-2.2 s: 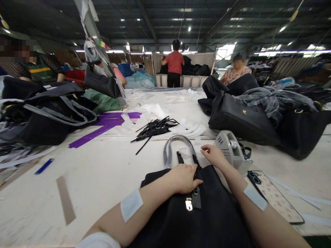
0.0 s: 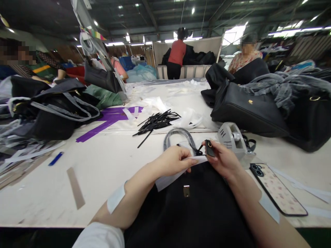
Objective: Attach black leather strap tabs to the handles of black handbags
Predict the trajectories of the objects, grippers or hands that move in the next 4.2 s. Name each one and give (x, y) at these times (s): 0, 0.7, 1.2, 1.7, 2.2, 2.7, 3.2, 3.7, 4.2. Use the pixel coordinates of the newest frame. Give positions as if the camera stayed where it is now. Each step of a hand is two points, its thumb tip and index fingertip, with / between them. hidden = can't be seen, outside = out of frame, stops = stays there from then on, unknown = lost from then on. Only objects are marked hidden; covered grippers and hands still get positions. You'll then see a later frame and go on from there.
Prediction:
white paper strip: (180, 172) (179, 174) (182, 174) (183, 177) (182, 178) (179, 184) (177, 181) (176, 180) (164, 183)
black leather strap tab with gold ring: (209, 148) (208, 143) (210, 144) (210, 143) (209, 143) (200, 150) hidden hidden hidden
left hand: (199, 161)/(191, 170) (200, 157)/(194, 163) (197, 154)/(191, 159) (200, 156)/(195, 162) (201, 157)/(195, 162) (203, 158)/(198, 163) (200, 153)/(199, 166) (198, 152)/(197, 167) (194, 170)/(184, 179)
right hand: (210, 140)/(204, 145) (211, 140)/(205, 138) (215, 140)/(208, 138) (215, 139)/(208, 137) (215, 139)/(208, 138) (201, 149)/(204, 161) (199, 151)/(196, 149) (199, 150)/(198, 152) (198, 154)/(191, 154)

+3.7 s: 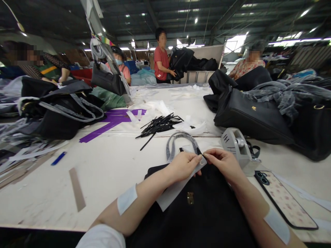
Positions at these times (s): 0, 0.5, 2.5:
white paper strip: (180, 184) (168, 187) (170, 181)
left hand: (203, 157)/(201, 171) (199, 174)/(188, 183) (197, 157)/(190, 166)
right hand: (203, 155)/(202, 157) (203, 158)/(195, 158) unknown

